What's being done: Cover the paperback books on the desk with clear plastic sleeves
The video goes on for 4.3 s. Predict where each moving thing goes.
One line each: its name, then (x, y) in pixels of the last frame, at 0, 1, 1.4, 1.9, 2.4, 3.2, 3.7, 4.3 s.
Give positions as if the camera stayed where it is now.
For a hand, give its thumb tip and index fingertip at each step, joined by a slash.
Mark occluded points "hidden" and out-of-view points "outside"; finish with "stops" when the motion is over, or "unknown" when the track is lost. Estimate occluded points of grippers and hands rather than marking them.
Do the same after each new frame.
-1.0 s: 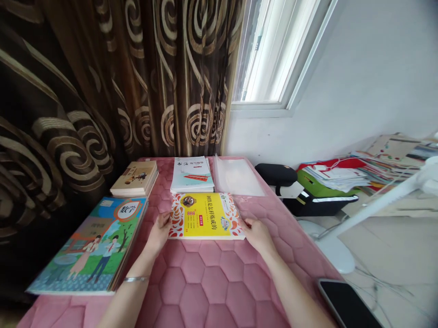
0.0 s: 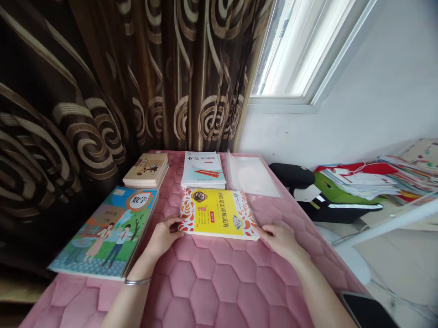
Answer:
left hand: (183, 234)/(185, 219) (183, 231)/(182, 219) (181, 232)/(182, 214) (179, 230)/(182, 221) (208, 233)/(213, 230) (177, 229)/(187, 227) (173, 229)/(183, 228) (179, 232)/(184, 221)
right hand: (255, 227)/(268, 240) (252, 239)/(256, 238) (256, 239)/(251, 221) (257, 237)/(246, 230) (227, 235)/(226, 229) (245, 235)/(241, 232) (257, 236)/(247, 231) (254, 239)/(248, 233)

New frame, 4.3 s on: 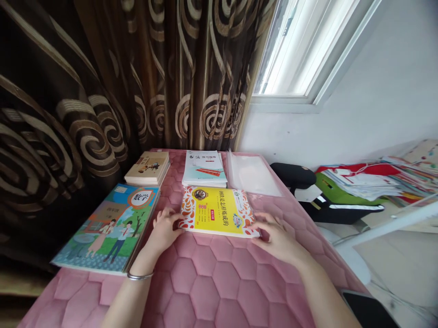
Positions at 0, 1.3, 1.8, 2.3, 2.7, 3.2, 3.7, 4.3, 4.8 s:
yellow paperback book in a clear sleeve: (216, 210) (217, 211) (216, 210) (215, 213) (218, 233) (213, 228) (211, 221) stops
left hand: (180, 229)/(185, 219) (178, 225)/(188, 226) (187, 230)/(188, 225) (186, 229)/(188, 223) (175, 222)/(180, 213) (184, 213)/(182, 205) (181, 217)/(180, 205) (189, 227)/(192, 211) (189, 225)/(190, 215)
right hand: (254, 237)/(248, 231) (256, 233)/(242, 231) (241, 215)/(232, 212) (218, 191)/(221, 190) (232, 212)/(237, 216) (236, 221)/(237, 227) (237, 218)/(232, 218) (237, 215)/(233, 212) (232, 219)/(229, 211)

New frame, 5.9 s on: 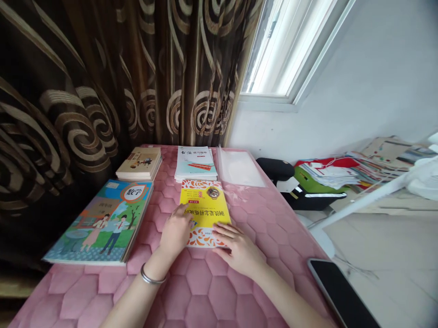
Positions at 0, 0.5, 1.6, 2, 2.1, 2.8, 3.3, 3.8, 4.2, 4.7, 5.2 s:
yellow paperback book in a clear sleeve: (205, 210) (205, 210) (205, 210) (205, 210) (205, 210) (204, 210) (205, 211) (207, 225) (210, 226) (207, 203) (206, 201)
left hand: (189, 221)/(195, 221) (198, 249)/(203, 243) (187, 249)/(194, 239) (199, 251)/(205, 243) (193, 250)/(199, 243) (191, 253)/(197, 235) (192, 253)/(196, 236) (163, 234)/(179, 227) (174, 238)/(168, 226) unknown
right hand: (216, 247)/(210, 234) (203, 246)/(202, 240) (232, 247)/(226, 243) (207, 246)/(205, 241) (211, 247)/(207, 241) (225, 218)/(220, 219) (208, 181)/(210, 182) (229, 198)/(235, 203) (238, 208)/(244, 218) (238, 203)/(239, 213) (237, 203)/(237, 210)

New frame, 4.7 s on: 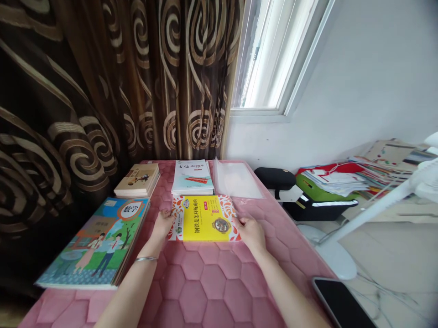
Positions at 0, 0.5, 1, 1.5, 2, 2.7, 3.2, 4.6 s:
yellow paperback book in a clear sleeve: (203, 218) (202, 216) (202, 216) (203, 217) (203, 217) (202, 216) (202, 217) (203, 229)
right hand: (234, 217)/(236, 227) (233, 218)/(234, 225) (210, 235)/(210, 233) (227, 236)/(225, 233) (241, 235)/(234, 233) (210, 239)/(211, 234) (230, 237)/(222, 233) (204, 207)/(211, 205)

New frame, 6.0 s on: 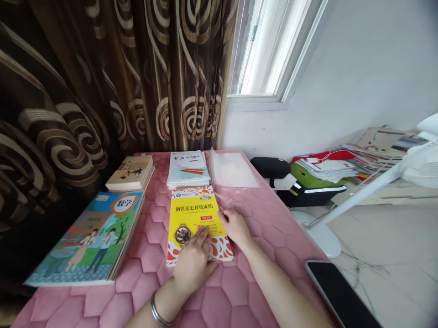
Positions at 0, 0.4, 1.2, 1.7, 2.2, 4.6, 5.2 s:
left hand: (216, 261)/(215, 238) (212, 244)/(214, 235) (209, 240)/(214, 233) (214, 263)/(214, 238) (212, 256)/(215, 239) (180, 217)/(175, 214) (174, 219)/(176, 214)
right hand: (219, 211)/(222, 221) (222, 213)/(224, 223) (221, 214)/(222, 222) (222, 214)/(222, 222) (222, 214)/(222, 222) (210, 214)/(210, 212) (211, 212)/(208, 215)

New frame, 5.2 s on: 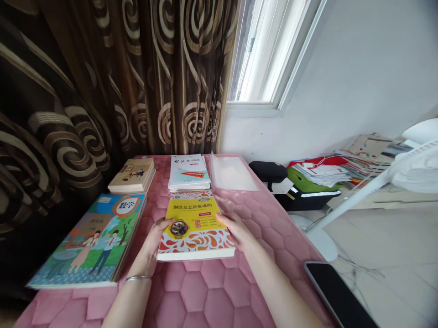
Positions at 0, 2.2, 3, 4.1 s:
yellow paperback book in a clear sleeve: (194, 223) (125, 241) (102, 235) (105, 235)
left hand: (177, 221)/(179, 216) (100, 239)/(99, 247) (61, 249)/(70, 245) (62, 246)/(71, 239)
right hand: (214, 214)/(211, 217) (151, 240)/(157, 247) (118, 235)/(120, 241) (119, 241)/(130, 229)

